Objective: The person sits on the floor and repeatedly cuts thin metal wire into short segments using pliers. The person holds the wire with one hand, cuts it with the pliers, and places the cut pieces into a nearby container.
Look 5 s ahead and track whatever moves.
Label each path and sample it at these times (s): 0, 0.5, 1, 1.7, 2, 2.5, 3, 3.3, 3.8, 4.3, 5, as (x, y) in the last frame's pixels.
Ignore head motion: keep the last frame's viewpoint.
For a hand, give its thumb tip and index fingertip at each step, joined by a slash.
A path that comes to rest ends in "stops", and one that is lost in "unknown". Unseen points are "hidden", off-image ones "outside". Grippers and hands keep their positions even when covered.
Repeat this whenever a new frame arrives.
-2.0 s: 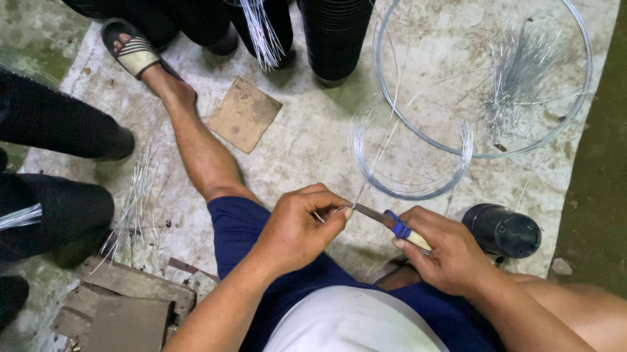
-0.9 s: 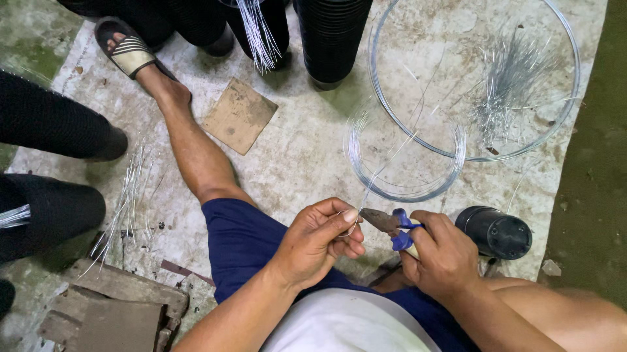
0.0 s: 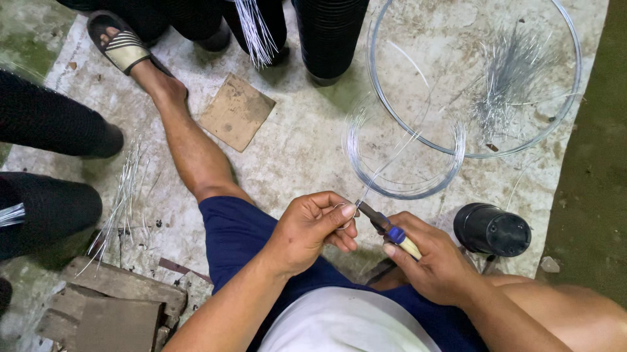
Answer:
twisted thin wire strands with hook: (393, 159) (392, 157) (390, 154) (386, 154) (398, 151) (401, 149) (405, 156) (407, 156) (406, 153) (404, 152) (413, 155)
left hand: (347, 208)/(353, 218) (352, 205)/(358, 209) (352, 204)/(349, 191) (349, 205)/(348, 191) (349, 206)/(350, 193) (351, 202)/(352, 196) (351, 205)/(356, 202) (353, 201)/(358, 203) (352, 201)/(359, 204) (352, 202)/(361, 208) (348, 204)/(357, 211)

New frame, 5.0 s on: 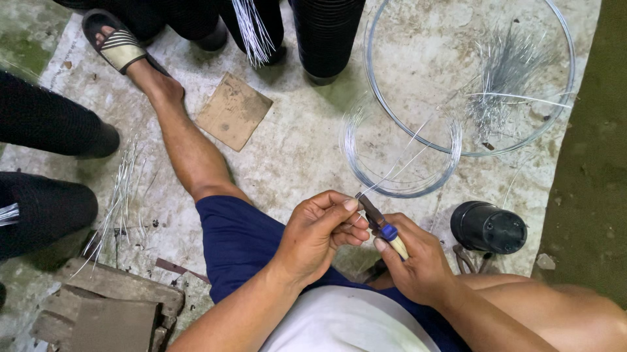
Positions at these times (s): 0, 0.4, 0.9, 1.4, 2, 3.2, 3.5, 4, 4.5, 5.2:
pliers with blue and cream handles: (386, 230) (391, 233) (416, 185) (502, 190) (506, 215) (516, 226) stops
twisted thin wire strands with hook: (411, 154) (418, 147) (378, 131) (404, 137) (429, 183) (482, 248) (488, 248) (362, 263) (352, 224) (409, 155)
left hand: (347, 203)/(356, 210) (350, 206)/(357, 212) (354, 204)/(357, 201) (365, 212)/(365, 207) (364, 217)/(365, 208) (339, 275)/(346, 263) (340, 253)/(348, 242) (206, 110)/(212, 87) (228, 163)/(229, 155) (352, 216)/(363, 214)
right hand: (379, 243)/(375, 224) (385, 243)/(381, 231) (416, 206)/(420, 213) (488, 189)/(526, 193) (488, 223)/(525, 228) (377, 274)/(380, 271) (375, 264)/(370, 252) (396, 271)/(389, 269) (437, 225)/(428, 225) (372, 205)/(364, 200)

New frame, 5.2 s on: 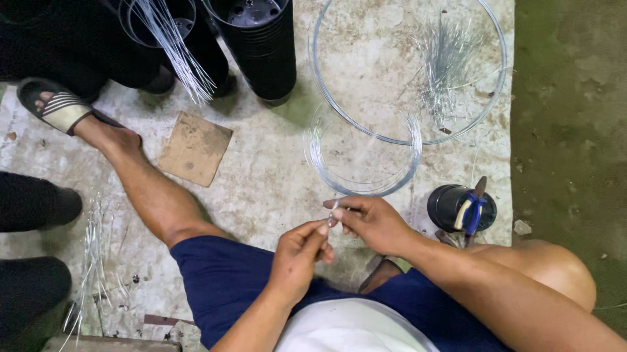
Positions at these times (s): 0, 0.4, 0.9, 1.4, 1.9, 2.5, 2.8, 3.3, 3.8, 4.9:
twisted thin wire strands with hook: (361, 159) (367, 146) (361, 154) (365, 144) (381, 135) (367, 136) (382, 140) (474, 57) hidden hidden
left hand: (320, 229)/(332, 224) (345, 222)/(353, 222) (343, 218)/(348, 220) (346, 217)/(349, 216) (353, 211)/(356, 210) (363, 209)/(366, 210) (355, 211)/(355, 203) (331, 211)/(322, 188) (46, 97)/(38, 95) (52, 101)/(44, 92)
right hand: (337, 215)/(329, 211) (354, 195)/(346, 204) (352, 201)/(347, 213) (354, 200)/(352, 206) (363, 190)/(363, 196) (367, 189)/(365, 194) (375, 182)/(373, 188) (476, 94)/(476, 100) (441, 113)/(447, 98) (432, 139)/(434, 122)

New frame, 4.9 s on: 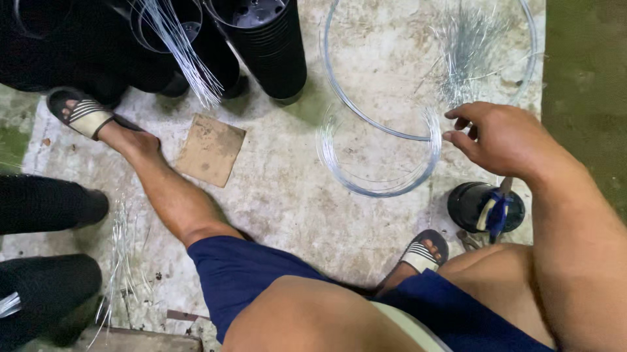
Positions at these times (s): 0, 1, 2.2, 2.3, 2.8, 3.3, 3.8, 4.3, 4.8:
thin curved wire strands: hidden hidden (363, 194) (346, 190) (334, 227) (356, 239) (365, 274) (369, 296) (363, 297)
left hand: (67, 104)/(60, 94) (147, 129)/(146, 93) (323, 198)/(327, 197) (310, 189)/(315, 189) (244, 194)/(246, 183) (265, 196)/(260, 183) (288, 177)/(293, 162) (337, 188)/(338, 170) (363, 201)/(370, 198)
right hand: (450, 137)/(453, 118) (392, 185)/(391, 180) (364, 172)/(365, 167) (361, 192)/(360, 186) (374, 209)/(379, 204) (419, 163)/(422, 137) (370, 203)/(363, 192) (359, 203)/(357, 182) (372, 190)/(369, 187)

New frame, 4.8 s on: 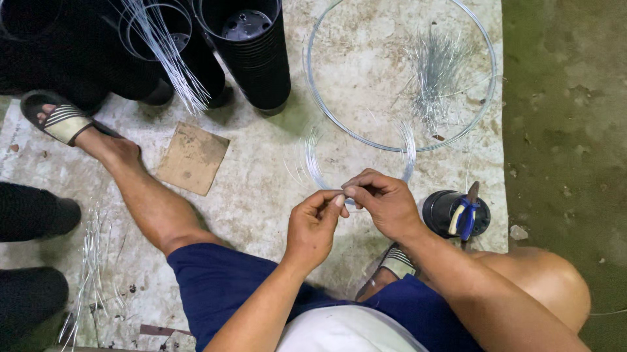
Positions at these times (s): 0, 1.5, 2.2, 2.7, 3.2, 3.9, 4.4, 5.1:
thin curved wire strands: (343, 291) (309, 220) (339, 222) (339, 218) (329, 178) (314, 203) (310, 194) (318, 188)
left hand: (341, 201)/(348, 198) (268, 185)/(276, 184) (196, 217)/(201, 216) (193, 219)/(196, 217) (249, 194)/(232, 185) (343, 213)/(345, 208) (338, 212)/(341, 208) (336, 218)/(337, 212)
right hand: (349, 191)/(346, 189) (334, 229)/(334, 225) (379, 227)/(385, 221) (380, 223)/(385, 219) (375, 195)/(377, 195) (351, 216)/(352, 214) (353, 214)/(348, 213) (345, 217)/(345, 218)

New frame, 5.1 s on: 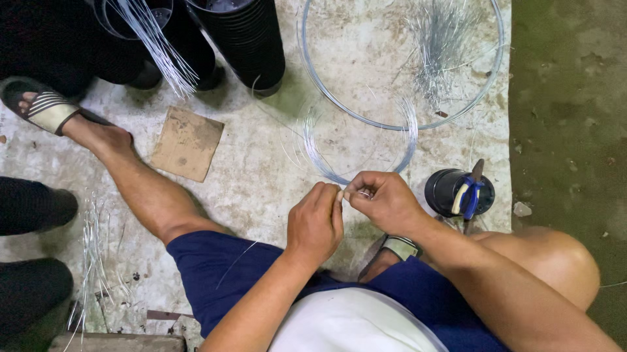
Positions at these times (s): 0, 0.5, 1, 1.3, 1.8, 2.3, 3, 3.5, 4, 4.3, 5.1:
thin curved wire strands: (318, 168) (329, 182) (313, 181) (320, 177) (327, 180) (302, 185) (340, 218) (343, 205) (347, 202) (349, 199) (336, 212)
left hand: (338, 198)/(339, 193) (336, 199)/(336, 209) (338, 208)/(336, 207) (340, 205)/(339, 212) (340, 206)/(340, 213) (341, 216)/(342, 208) (347, 214)/(347, 229) (343, 208)/(345, 192) (347, 204)/(353, 203) (347, 197)/(350, 187) (333, 176)/(334, 172)
right hand: (347, 197)/(347, 199) (351, 213)/(350, 200) (354, 204)/(351, 210) (351, 207)/(350, 207) (359, 214)/(356, 201) (355, 210)/(354, 215) (357, 224)/(359, 220) (356, 209)/(357, 202) (361, 196)/(359, 196) (365, 184)/(359, 184) (347, 179)/(349, 187)

